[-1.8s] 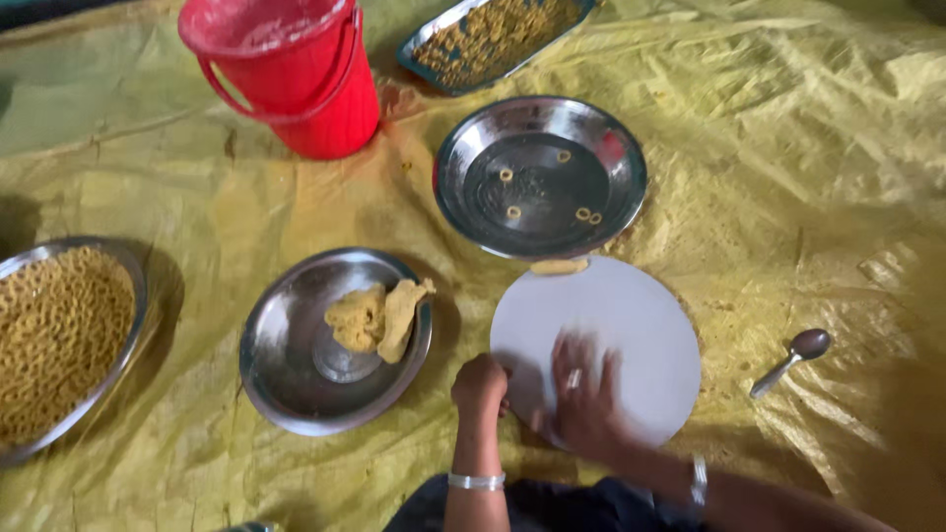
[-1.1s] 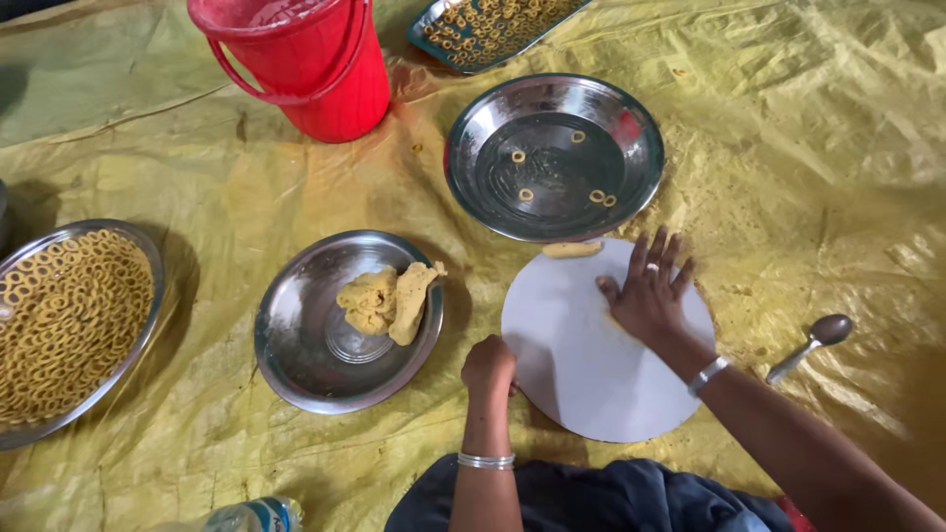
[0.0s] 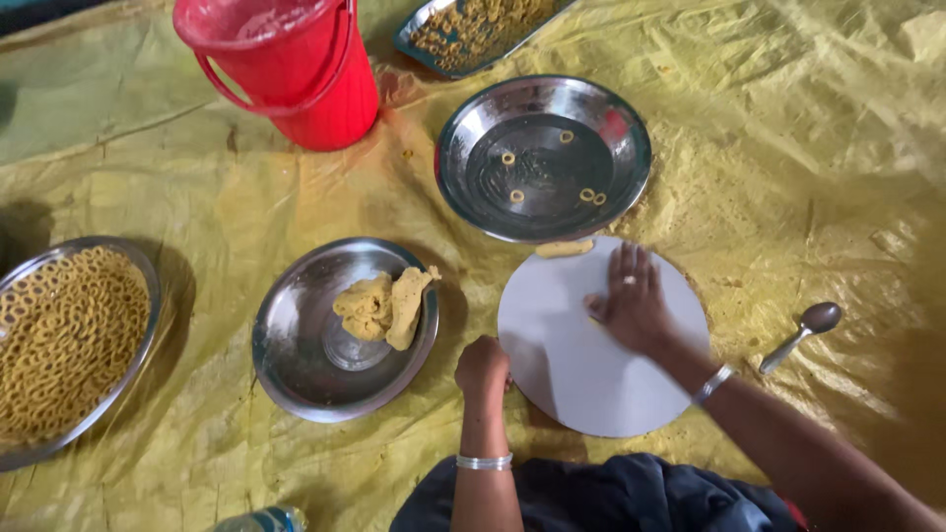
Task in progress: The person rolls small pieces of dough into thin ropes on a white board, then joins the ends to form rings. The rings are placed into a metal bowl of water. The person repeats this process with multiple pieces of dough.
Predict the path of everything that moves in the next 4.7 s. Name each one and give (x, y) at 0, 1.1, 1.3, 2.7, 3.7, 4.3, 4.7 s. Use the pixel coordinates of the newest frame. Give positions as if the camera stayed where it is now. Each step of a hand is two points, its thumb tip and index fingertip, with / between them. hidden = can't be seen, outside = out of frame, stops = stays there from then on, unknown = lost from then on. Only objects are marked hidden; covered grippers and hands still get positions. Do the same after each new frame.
thin dough rope: (597, 318) (597, 311) (597, 309) (595, 300) (580, 351) (574, 329) (569, 314)
left hand: (493, 352)/(503, 369) (494, 353)/(495, 356) (494, 352)/(496, 355) (488, 335)/(492, 340) (498, 308)/(501, 300) stops
right hand: (584, 299)/(617, 252) (546, 413)/(568, 344) (593, 305)/(624, 254) (597, 289)/(635, 238) (580, 335)/(603, 286) (564, 424)/(560, 356) (568, 374)/(584, 302)

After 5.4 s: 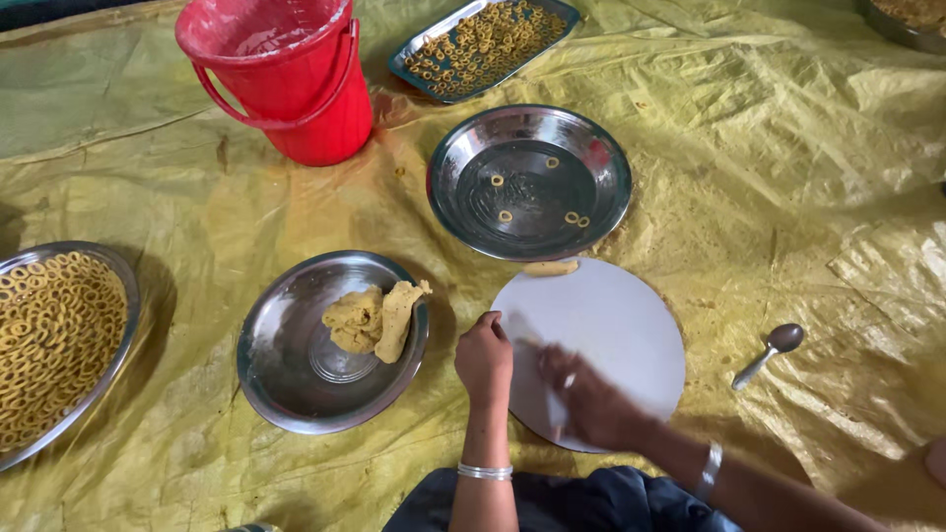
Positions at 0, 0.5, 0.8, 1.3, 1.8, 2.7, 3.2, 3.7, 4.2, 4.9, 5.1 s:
thin dough rope: (538, 350) (564, 330) (562, 326) (558, 321) hidden hidden (561, 319) (564, 309) (563, 306) (577, 376) (582, 398)
left hand: (494, 319)/(498, 312) (495, 323)/(497, 314) (493, 320)/(496, 314) (492, 317)/(495, 309) (484, 316)/(485, 299) (483, 311)/(482, 295) (483, 308)/(484, 294) (479, 310)/(480, 296) (477, 309)/(477, 296) stops
right hand: (552, 429)/(548, 358) (568, 340)/(588, 285) (534, 443)/(544, 369) (556, 345)/(577, 293) (534, 368)/(543, 305) (539, 348)/(560, 289) (565, 332)/(595, 284) (574, 312)/(602, 268) (557, 316)/(591, 276) (517, 365)/(539, 314) (501, 411)/(511, 347)

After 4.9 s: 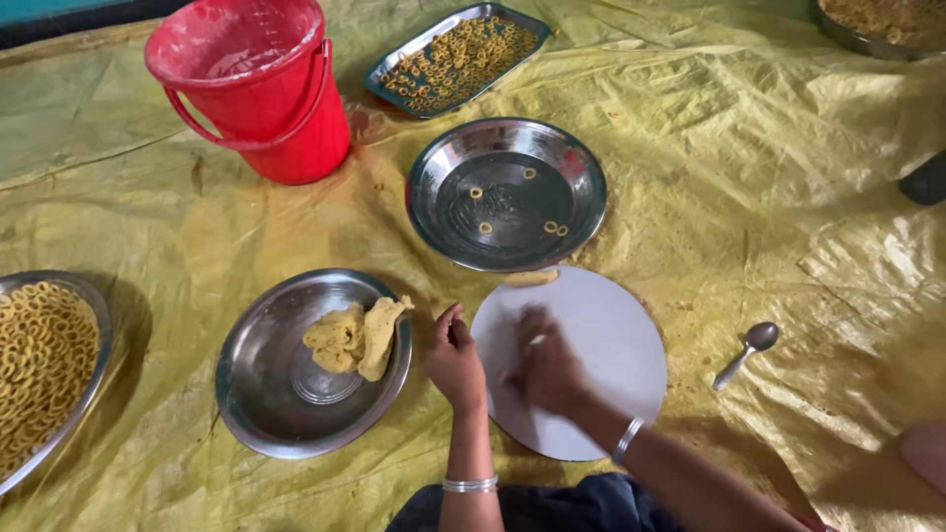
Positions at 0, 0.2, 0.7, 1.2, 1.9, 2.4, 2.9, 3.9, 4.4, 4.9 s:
thin dough rope: (566, 380) (571, 402) (551, 288) (544, 308) (529, 325) (552, 344) (554, 348) (552, 348) (547, 363) (576, 353)
left hand: (456, 319)/(455, 304) (458, 318)/(458, 302) (462, 317)/(462, 301) (557, 379)/(553, 398) (535, 334)/(537, 328) (553, 352)/(549, 338) (552, 355)/(546, 341) (552, 364)/(536, 333) (546, 375)/(537, 340) (548, 385)/(530, 353)
right hand: (506, 372)/(525, 320) (492, 419)/(499, 355) (527, 310)/(534, 303) (577, 323)/(578, 320) (572, 354)/(573, 346) (562, 362)/(563, 349) (562, 364)/(564, 351) (566, 374)/(556, 350) (564, 374)/(557, 365) (597, 345)/(591, 328)

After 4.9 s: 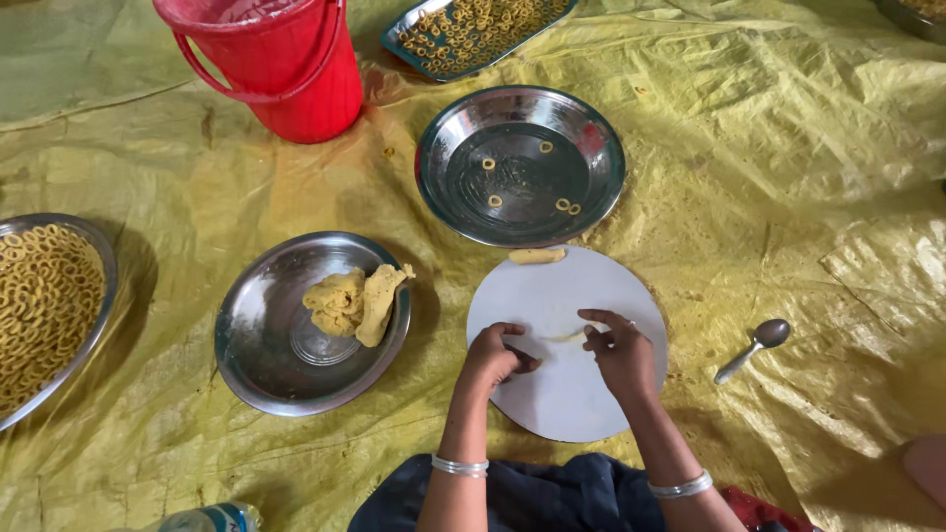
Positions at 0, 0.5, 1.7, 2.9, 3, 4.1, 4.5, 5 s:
thin dough rope: (565, 337) (581, 332) (589, 319) (564, 337) (581, 332) (588, 309) (544, 331) (562, 343)
small dough ring: (544, 361) (549, 353) (543, 179) stops
left hand: (534, 366)/(519, 333) (538, 338)/(535, 320) (498, 313)/(501, 304) (498, 314)/(501, 304) (498, 314)/(501, 304) (562, 328)/(568, 322) (539, 318)/(539, 308) (558, 340)/(558, 303)
right hand: (587, 330)/(582, 313) (576, 344)/(559, 342) (533, 376)/(554, 314) (562, 375)/(581, 320) (570, 341)/(592, 292) (597, 318)/(596, 315) (590, 343)/(585, 329) (571, 347)/(568, 327)

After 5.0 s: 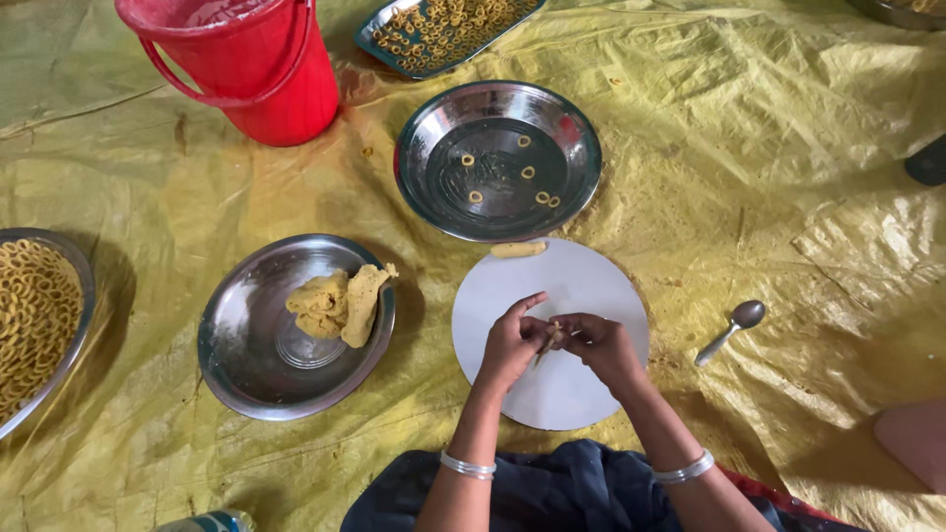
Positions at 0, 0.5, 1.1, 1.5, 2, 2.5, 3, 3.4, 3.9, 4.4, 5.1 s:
thin dough rope: (551, 337) (550, 320) (547, 326) (549, 334) (539, 355) (537, 359) (534, 350) (530, 340) (493, 241) (455, 140) (455, 140)
left hand: (548, 334)/(546, 297) (541, 323)/(554, 324) (540, 317)/(547, 324) (541, 324)/(547, 334) (537, 350)/(532, 357) (539, 365)/(528, 362) (539, 350)/(528, 354) (536, 353)/(524, 344) (534, 338)/(540, 324) (511, 317)/(520, 305) (509, 313)/(515, 302)
right hand: (561, 341)/(557, 321) (563, 327)/(566, 311) (560, 331)/(555, 313) (553, 332)/(560, 310) (557, 342)/(538, 327) (540, 359)/(537, 349) (578, 325)/(560, 307) (567, 337)/(555, 319) (548, 341)/(535, 340) (542, 253)/(543, 226) (537, 273)/(535, 270)

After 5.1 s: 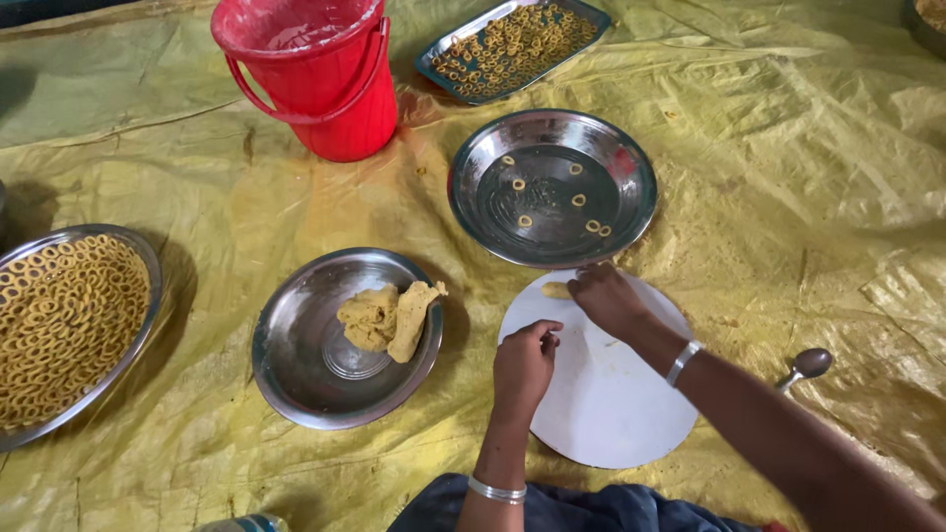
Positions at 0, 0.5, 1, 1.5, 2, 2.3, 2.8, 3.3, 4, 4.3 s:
short thick dough log: (559, 290) (565, 293) (581, 277) stops
small dough piece: hidden hidden (605, 308) (621, 321) hidden hidden hidden (584, 376) (591, 358) (596, 331)
left hand: (553, 337)/(559, 327) (547, 337)/(553, 325) (537, 339)/(541, 332) (534, 348)/(537, 345) (502, 369)/(482, 354) (504, 370)/(476, 350) (511, 382)/(480, 343) (506, 371)/(482, 340) (514, 385)/(485, 358) (504, 364)/(487, 355)
right hand: (581, 297)/(579, 294) (584, 292)/(587, 290) (603, 322)/(600, 270) (636, 333)/(626, 317) (601, 315)/(662, 295) (574, 351)/(617, 306) (616, 288)/(671, 260) (580, 373)/(617, 324) (589, 369)/(611, 317) (589, 334)/(632, 296)

